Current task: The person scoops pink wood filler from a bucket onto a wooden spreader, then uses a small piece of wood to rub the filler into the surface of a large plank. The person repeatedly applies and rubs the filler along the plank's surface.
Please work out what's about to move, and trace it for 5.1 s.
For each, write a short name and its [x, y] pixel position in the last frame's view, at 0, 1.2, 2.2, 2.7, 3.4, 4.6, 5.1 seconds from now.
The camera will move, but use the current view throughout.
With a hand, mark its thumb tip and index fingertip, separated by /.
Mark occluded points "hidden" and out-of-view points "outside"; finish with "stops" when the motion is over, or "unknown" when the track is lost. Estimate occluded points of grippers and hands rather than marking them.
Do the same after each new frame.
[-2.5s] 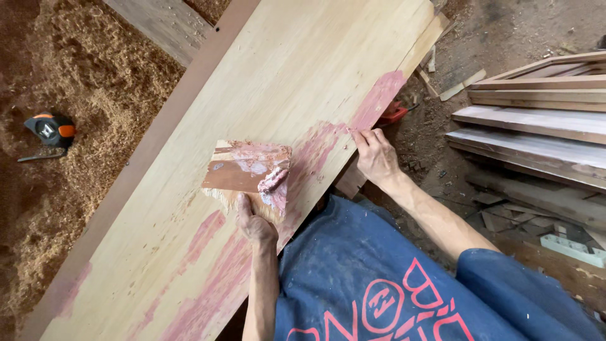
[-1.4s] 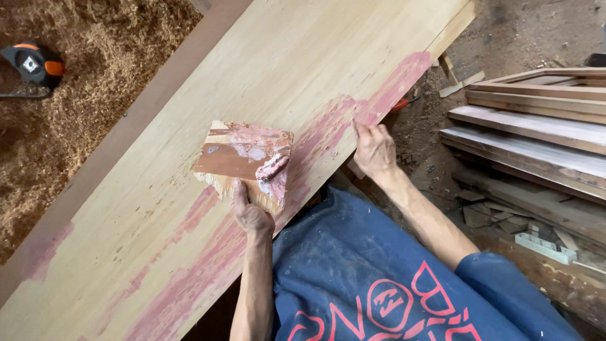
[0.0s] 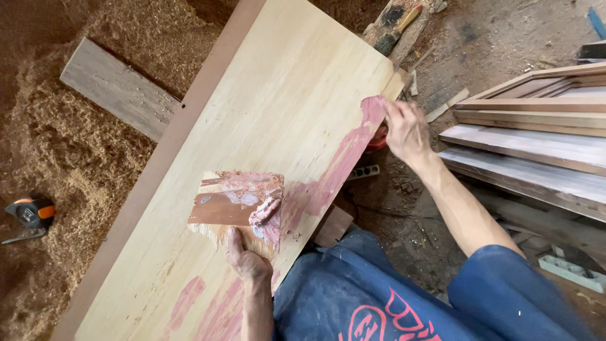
square wooden palette with pink filler: [236, 208] [250, 209] [156, 286] [154, 284] [136, 271] stops
small flat filler scraper: [383, 101] [360, 155] [221, 288] [184, 303] [171, 185] [162, 202] [186, 162]
left hand: [230, 231]/[238, 217] [248, 232]/[251, 217] [166, 307]/[185, 291] [167, 304]/[183, 288] [148, 287]/[170, 275] stops
right hand: [392, 117]/[386, 103] [367, 154]/[357, 146] [234, 286]/[216, 290] [200, 298]/[178, 307] [192, 186]/[169, 186] [182, 207]/[162, 211] [201, 168]/[184, 169]

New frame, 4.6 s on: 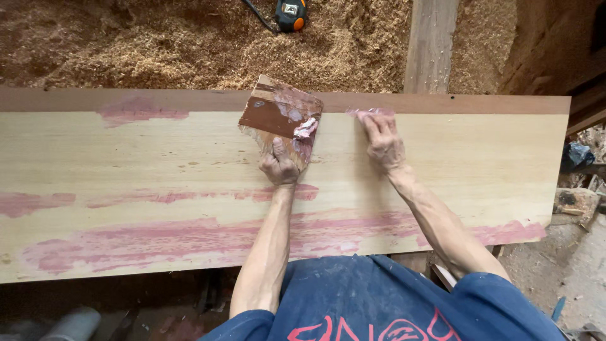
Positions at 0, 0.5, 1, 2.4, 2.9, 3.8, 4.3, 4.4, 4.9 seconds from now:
square wooden palette with pink filler: [279, 118] [282, 117] [275, 111] [270, 116] [274, 114] [374, 134] [380, 130] [378, 129] [388, 136]
small flat filler scraper: [367, 114] [418, 120] [440, 125] [482, 117] [356, 111] [484, 108] [526, 119] [536, 116] [533, 114]
left hand: [276, 137]/[285, 147] [279, 137]/[286, 151] [271, 130]/[276, 152] [264, 132]/[272, 153] [264, 131]/[274, 148] [369, 150]/[366, 171] [376, 144]/[371, 165] [374, 146]/[370, 167] [384, 150]/[381, 168]
right hand: [368, 132]/[359, 117] [416, 134]/[411, 121] [447, 133]/[443, 123] [482, 120]/[484, 119] [359, 117]/[355, 120] [492, 122]/[486, 109] [523, 123]/[521, 117] [536, 127]/[536, 117] [542, 113]/[538, 115]

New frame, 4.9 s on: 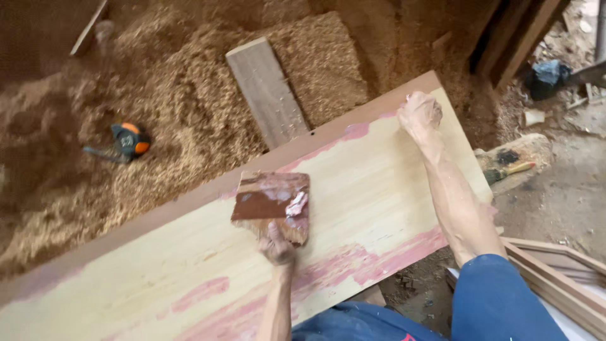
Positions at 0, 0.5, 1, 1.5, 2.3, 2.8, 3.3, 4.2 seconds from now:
square wooden palette with pink filler: [272, 205] [237, 236] [127, 315] [120, 324] [128, 323] [117, 330] [115, 337] [117, 326]
small flat filler scraper: [408, 98] [292, 152] [196, 224] [190, 206] [199, 215] [173, 231] [180, 229] [125, 306]
left hand: [271, 224]/[285, 234] [241, 265]/[247, 261] [130, 340]/[154, 329] outside/[134, 331] outside/[144, 331] outside/[136, 333] outside [133, 327]/[148, 317]
right hand: [413, 93]/[415, 95] [309, 148]/[313, 148] [212, 238]/[194, 226] [192, 220]/[190, 208] [199, 221]/[202, 214] [179, 245]/[181, 231] [192, 231]/[179, 221] [143, 305]/[125, 306]

